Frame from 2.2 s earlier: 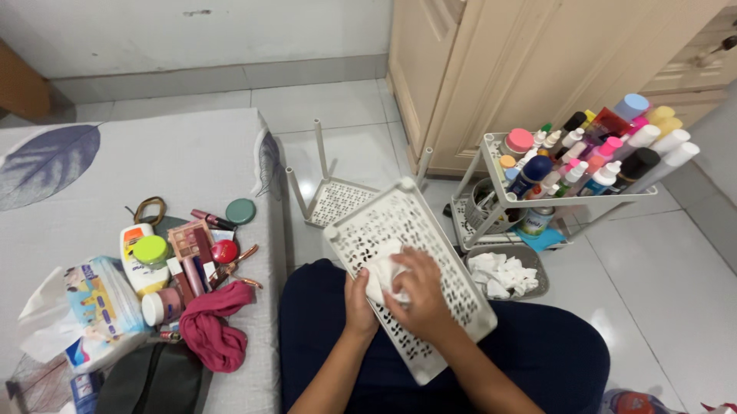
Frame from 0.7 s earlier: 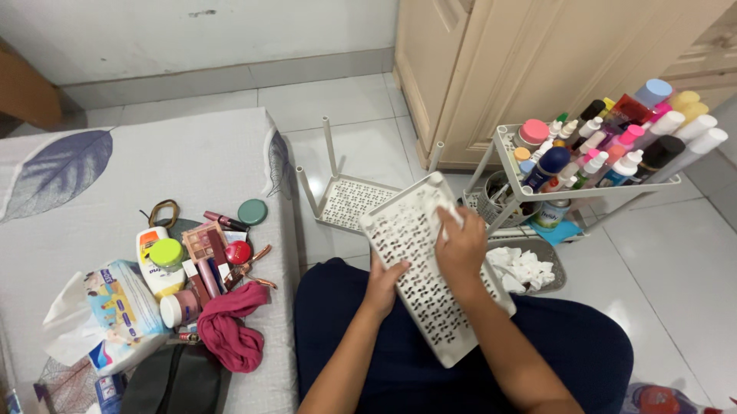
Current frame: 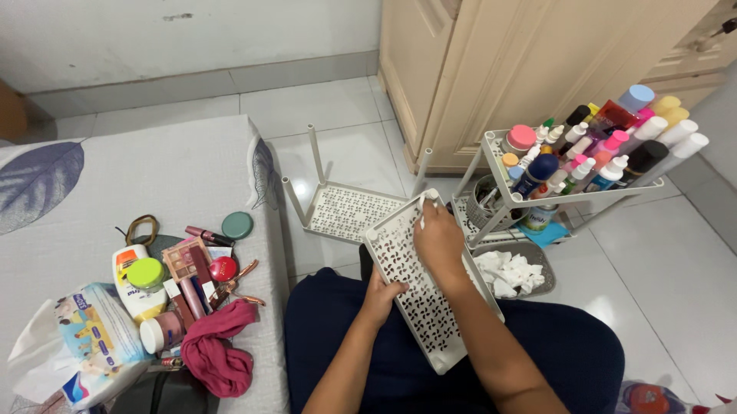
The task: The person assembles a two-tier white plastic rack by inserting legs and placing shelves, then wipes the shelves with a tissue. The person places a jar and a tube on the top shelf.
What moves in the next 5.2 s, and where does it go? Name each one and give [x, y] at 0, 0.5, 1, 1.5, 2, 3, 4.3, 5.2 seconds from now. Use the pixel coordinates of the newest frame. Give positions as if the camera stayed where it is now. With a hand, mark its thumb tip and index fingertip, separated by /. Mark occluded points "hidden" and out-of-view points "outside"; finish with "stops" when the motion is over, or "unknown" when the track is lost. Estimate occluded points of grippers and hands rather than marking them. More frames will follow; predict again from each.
white tissue: [427, 212] [438, 210] [435, 213] [448, 226] [422, 207] [449, 212] [457, 225] [429, 222]
left hand: [403, 285]/[394, 248] [405, 280]/[392, 246] [403, 288]/[396, 249] [404, 285]/[394, 249] [401, 287]/[398, 255] [409, 292]/[404, 257] [408, 292]/[408, 262] [382, 266]/[403, 251]
right hand: [420, 221]/[425, 204] [437, 218]/[437, 207] [437, 228]/[437, 215] [451, 234]/[451, 225] [420, 208]/[421, 201] [448, 223]/[447, 215] [461, 254]/[455, 221] [424, 235]/[415, 218]

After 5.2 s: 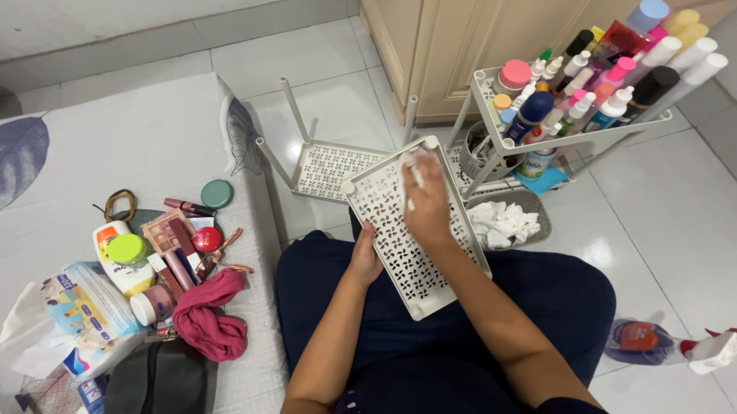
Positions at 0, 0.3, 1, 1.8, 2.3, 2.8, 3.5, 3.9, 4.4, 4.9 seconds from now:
white perforated plastic shelf tray: [417, 228] [418, 233] [412, 240] [349, 201] [326, 132] [318, 129] [333, 126] [347, 139] [353, 135] [320, 146]
white tissue: [413, 175] [370, 217] [345, 211] [378, 285] [357, 238] [350, 230] [347, 234] [349, 239] [345, 237] [377, 231]
left hand: [367, 222]/[390, 207] [359, 221]/[384, 206] [335, 225]/[358, 202] [275, 202]/[303, 175] [342, 215]/[342, 187] [334, 213]/[332, 187] [314, 215]/[346, 192] [319, 214]/[347, 195] [321, 211]/[349, 196] [337, 222]/[340, 199]
right hand: [409, 189]/[397, 171] [370, 230]/[361, 213] [352, 230]/[338, 209] [377, 304]/[372, 282] [358, 249]/[348, 235] [357, 242]/[349, 233] [339, 241]/[335, 233] [345, 244]/[342, 242] [339, 233]/[337, 227] [369, 220]/[367, 221]

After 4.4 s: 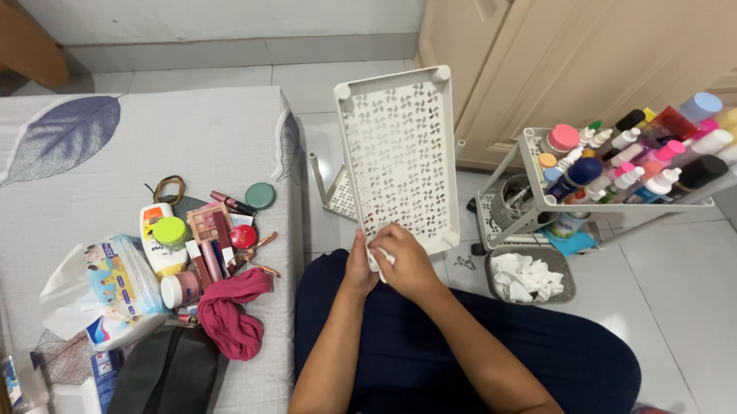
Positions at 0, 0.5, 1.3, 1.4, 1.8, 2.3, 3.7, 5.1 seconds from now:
white perforated plastic shelf tray: [398, 164] [366, 170] [353, 170] [360, 171] [377, 173] [395, 177] [358, 178] [400, 118]
white tissue: [379, 259] [411, 258] [414, 228] [429, 222] [440, 211] hidden hidden [449, 267]
left hand: [355, 230]/[383, 221] [369, 243]/[375, 223] [372, 248]/[375, 227] [375, 248]/[377, 228] [383, 252]/[385, 231] [386, 255]/[388, 236] [378, 235]/[366, 214] [319, 174]/[309, 165]
right hand: [374, 254]/[373, 248] [405, 247]/[402, 247] [405, 250]/[399, 248] [420, 235]/[418, 231] [431, 223]/[431, 211] [438, 229]/[440, 227] [439, 241]/[432, 237] [468, 129]/[468, 138]

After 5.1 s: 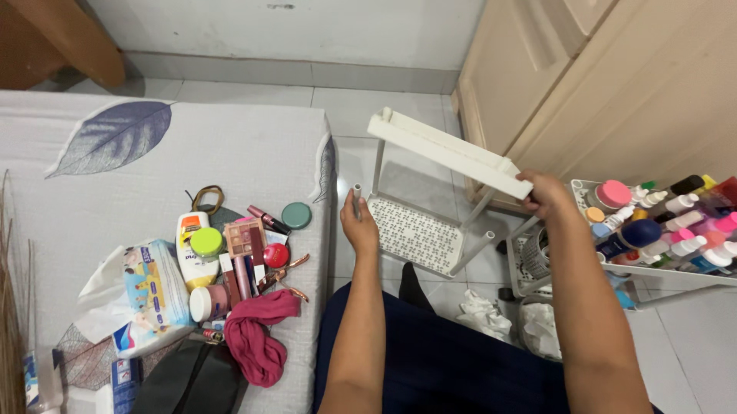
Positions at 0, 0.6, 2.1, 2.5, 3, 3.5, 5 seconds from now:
white perforated plastic shelf tray: [449, 153] [453, 149] [453, 146] [454, 148] [441, 170] [436, 184] [434, 185]
left hand: [361, 201]/[352, 190] [360, 200]/[354, 191] [361, 201]/[354, 192] [361, 201]/[354, 192] [360, 201]/[352, 193] [458, 223]/[464, 225] [447, 220]/[444, 216]
right hand: [519, 173]/[519, 182] [523, 162]/[516, 176] [521, 162]/[518, 175] [525, 166]/[522, 178] [518, 189]/[516, 199] [504, 215]/[496, 228] [493, 235]/[478, 236]

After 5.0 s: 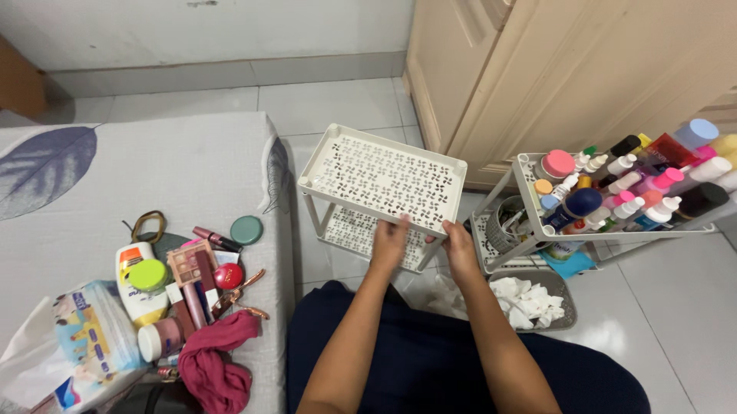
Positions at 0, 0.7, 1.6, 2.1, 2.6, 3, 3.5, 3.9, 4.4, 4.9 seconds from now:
white perforated plastic shelf tray: [383, 179] [386, 177] [378, 176] [378, 187] [382, 190] [379, 185] [377, 198] [380, 202] stops
white rack base with four legs: [368, 236] [368, 239] [361, 236] [346, 257] [351, 256] [371, 246] [375, 257] stops
left hand: [401, 214]/[398, 210] [313, 224]/[314, 213] [306, 214]/[307, 200] [295, 192]/[297, 192] [300, 183]/[310, 184] [297, 179]/[304, 184] [308, 174]/[280, 165] [322, 180]/[290, 167] [325, 183]/[307, 167] [329, 182]/[310, 162]
right hand: [448, 221]/[434, 224] [416, 211]/[425, 193] [340, 221]/[319, 205] [366, 246]/[358, 243] [367, 254]/[357, 245] [439, 183]/[446, 167] [453, 218]/[449, 201] [445, 157]/[470, 128] [430, 196]/[457, 173] [439, 126]/[459, 100]

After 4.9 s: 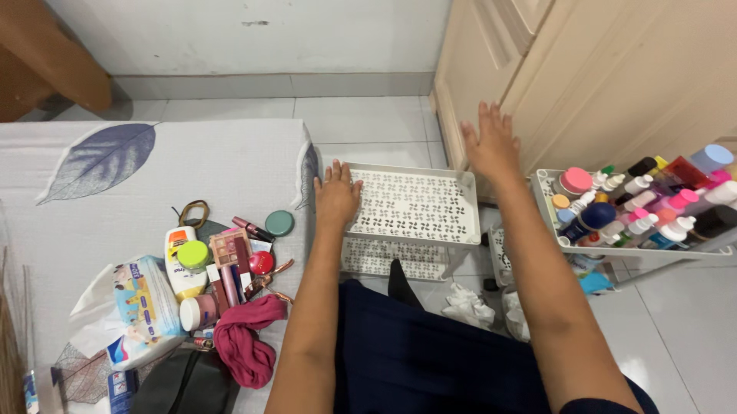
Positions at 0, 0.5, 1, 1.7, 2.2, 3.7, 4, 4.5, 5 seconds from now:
white perforated plastic shelf tray: [408, 205] [407, 203] [409, 204] [402, 206] [403, 205] [408, 186] stops
white rack base with four legs: [393, 256] [393, 256] [393, 256] [395, 259] [404, 259] [406, 242] stops
white tissue: [468, 307] [468, 307] [468, 307] [468, 307] [468, 307] [468, 304] [475, 274] [473, 295] [453, 267]
left hand: [359, 181]/[342, 162] [357, 178]/[343, 161] [355, 177]/[343, 163] [388, 219]/[377, 193] [412, 223]/[399, 195] [440, 266]/[437, 247] [464, 287]/[451, 255] [459, 293]/[464, 289] [428, 253]/[441, 251]
right hand: [464, 134]/[484, 112] [449, 165]/[468, 149] [465, 173]/[489, 141] [430, 210]/[438, 186] [429, 208]/[438, 184] [463, 309]/[464, 296] [508, 277]/[503, 268] [514, 266]/[502, 255] [476, 277]/[485, 243]

